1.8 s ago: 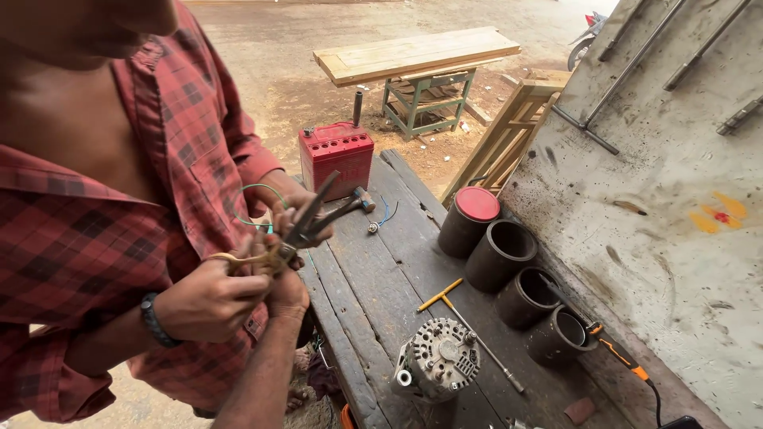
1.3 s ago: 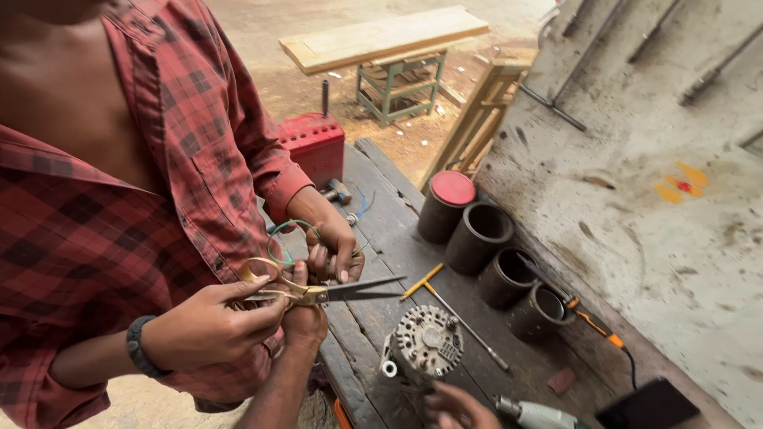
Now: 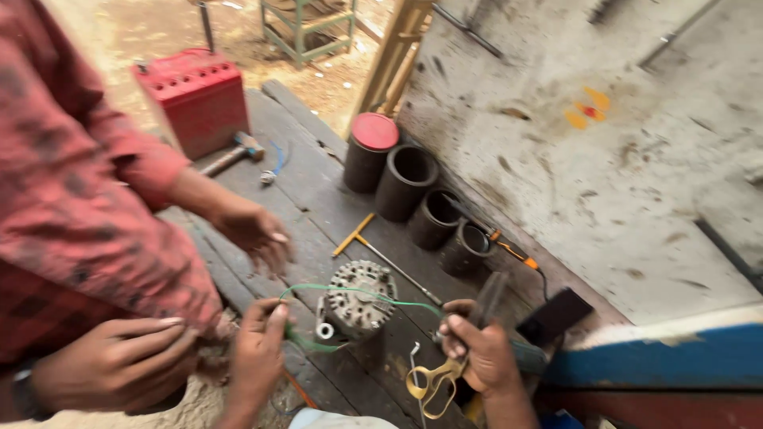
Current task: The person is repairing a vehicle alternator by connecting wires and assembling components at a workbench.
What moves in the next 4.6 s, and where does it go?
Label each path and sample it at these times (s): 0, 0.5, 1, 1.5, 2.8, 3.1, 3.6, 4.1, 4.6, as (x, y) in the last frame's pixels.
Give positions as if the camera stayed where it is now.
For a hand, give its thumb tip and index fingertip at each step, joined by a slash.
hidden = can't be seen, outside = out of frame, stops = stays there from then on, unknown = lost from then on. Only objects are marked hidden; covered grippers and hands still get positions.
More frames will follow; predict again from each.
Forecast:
brass-handled scissors: (459, 352) (408, 398) outside (361, 404) (321, 389) (307, 383) (307, 377) (317, 367) (340, 359)
green wire: (352, 290) (379, 372) outside (437, 373) (309, 349) (302, 350) (311, 371) (308, 361) (324, 392)
left hand: (287, 316)/(281, 305) (351, 356)/(355, 351) (364, 355)/(372, 355) (344, 351)/(352, 351) (310, 355)/(309, 341) (305, 348)/(301, 338) (304, 339)/(302, 333) (301, 339)/(298, 332) (313, 354)/(312, 345)
right hand: (454, 324)/(449, 313) (416, 316)/(397, 324) (347, 376)/(340, 368) (362, 415)/(374, 397) (335, 414)/(341, 379) (322, 402)/(333, 382) (319, 407)/(332, 376) (321, 400)/(332, 376) (333, 393)/(354, 362)

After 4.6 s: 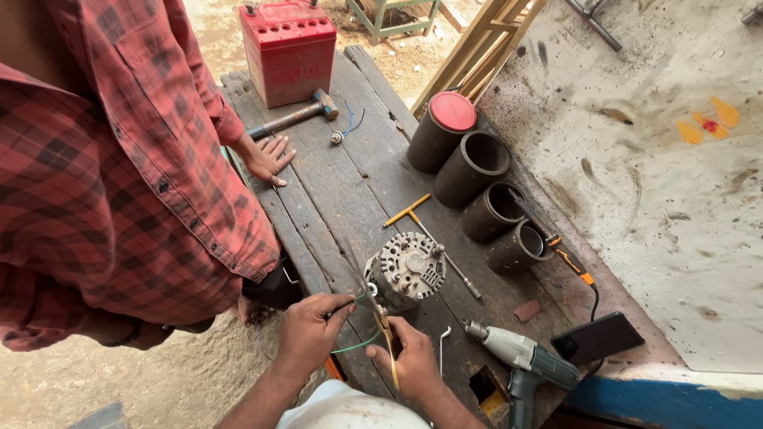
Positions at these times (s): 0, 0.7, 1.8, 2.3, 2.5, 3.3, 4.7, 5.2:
brass-handled scissors: (381, 317) (390, 327) (412, 357) (434, 361) outside stops
green wire: (355, 346) (374, 304) (373, 300) (383, 336) (378, 341) (373, 360) outside outside
left hand: (351, 308)/(351, 299) (356, 314)/(359, 309) (355, 316)/(354, 307) (366, 343)/(366, 335) (369, 358)/(370, 349) (364, 371)/(350, 363) (373, 378)/(373, 371) (371, 381)/(373, 371)
right hand: (363, 349)/(384, 327) (364, 350)/(383, 329) (392, 386)/(409, 350) (411, 366)/(418, 328) (383, 362)/(384, 342) (389, 360)/(394, 354) (407, 369)/(404, 338) (386, 374)/(386, 362)

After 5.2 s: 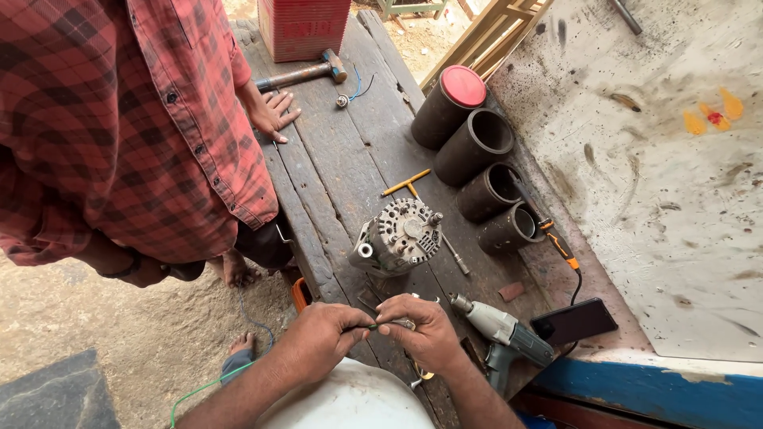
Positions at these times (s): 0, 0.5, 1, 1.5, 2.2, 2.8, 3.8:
brass-handled scissors: (420, 367) (420, 367) (420, 367) (420, 367) (416, 323) (409, 324) (360, 289)
green wire: (209, 385) (364, 314) (364, 316) (355, 312) (294, 368) (331, 315) (347, 276)
left hand: (368, 336)/(369, 328) (359, 321)/(345, 316) (354, 326)/(348, 319) (348, 321)/(331, 317) (344, 304)/(335, 309) (341, 283)/(340, 277) (349, 281)/(351, 275)
right hand: (381, 333)/(382, 322) (381, 314)/(379, 311) (384, 310)/(381, 308) (404, 287)/(387, 301) (426, 366)/(428, 330) (408, 366)/(409, 348) (361, 327)/(363, 325)

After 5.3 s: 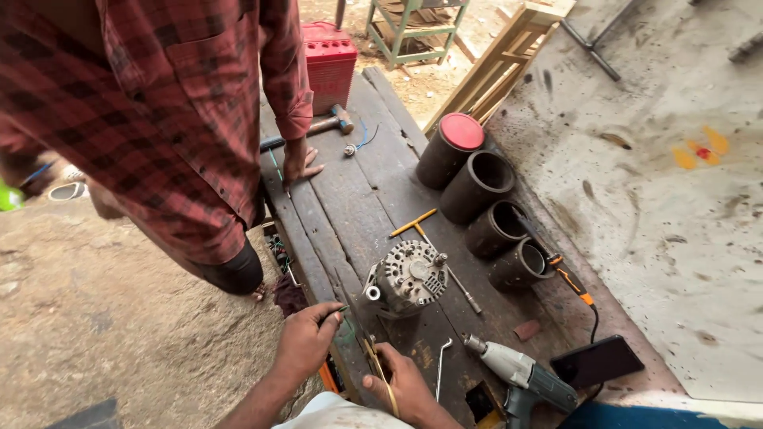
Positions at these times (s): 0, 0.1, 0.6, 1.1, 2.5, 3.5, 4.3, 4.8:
brass-handled scissors: (371, 349) (373, 345) (385, 340) (379, 340) (421, 369) (416, 358) stops
green wire: (346, 317) (316, 292) (365, 313) (367, 315) (373, 335) (377, 356) (376, 354) (377, 348)
left hand: (339, 314)/(341, 306) (341, 317)/(342, 310) (348, 330)/(349, 325) (353, 331)/(355, 329) (356, 341)/(358, 338) (363, 363)/(357, 358) (368, 360)/(359, 356) (368, 351)/(359, 348)
right hand: (362, 377)/(372, 357) (359, 381)/(375, 351) (368, 373)/(385, 349) (362, 373)/(381, 346) (423, 394)/(432, 351) (406, 360)/(408, 355) (406, 354)/(415, 363) (406, 351)/(410, 350)

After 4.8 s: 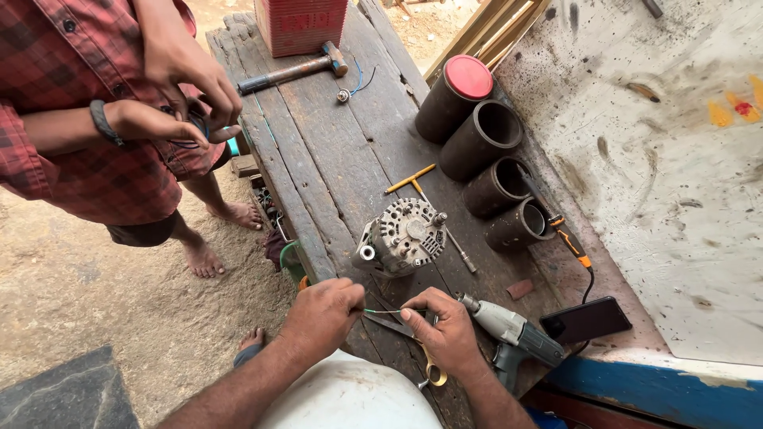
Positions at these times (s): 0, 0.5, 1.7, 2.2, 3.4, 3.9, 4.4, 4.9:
green wire: (372, 311) (377, 313) (375, 309) (384, 293) (384, 312) (386, 312) (388, 336) (388, 340)
left hand: (363, 314)/(354, 311) (367, 322)/(369, 311) (361, 306)/(355, 311) (380, 305)/(371, 301) (376, 315)/(377, 320) (377, 308)/(379, 312) (382, 319)/(384, 318) (383, 315)/(385, 319)
right hand: (402, 314)/(406, 313) (404, 312)/(406, 313) (409, 304)/(413, 325) (414, 314)/(416, 296) (390, 321)/(386, 307) (385, 322)/(388, 301) (392, 320)/(389, 313) (393, 320)/(390, 316)

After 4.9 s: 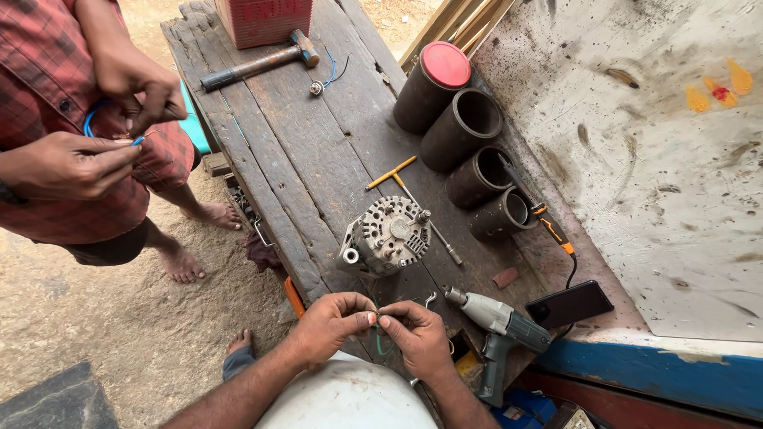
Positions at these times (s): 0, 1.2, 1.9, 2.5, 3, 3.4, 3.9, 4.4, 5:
green wire: (379, 341) (381, 329) (411, 296) (387, 328) (376, 347) (409, 303) (410, 303) (358, 324) (352, 243)
left hand: (373, 317)/(375, 319) (374, 328)/(375, 326) (374, 325)/(375, 327) (370, 325)/(370, 324) (369, 331)/(369, 330) (371, 328)/(371, 329) (373, 332)/(375, 326) (348, 287)/(352, 290) (364, 267)/(367, 265)
right hand: (383, 320)/(380, 316) (381, 331)/(385, 324) (384, 332)/(386, 315) (378, 335)/(383, 319) (383, 330)/(382, 327) (381, 333)/(385, 322) (384, 326)/(382, 326) (394, 267)/(396, 257) (380, 253)/(387, 236)

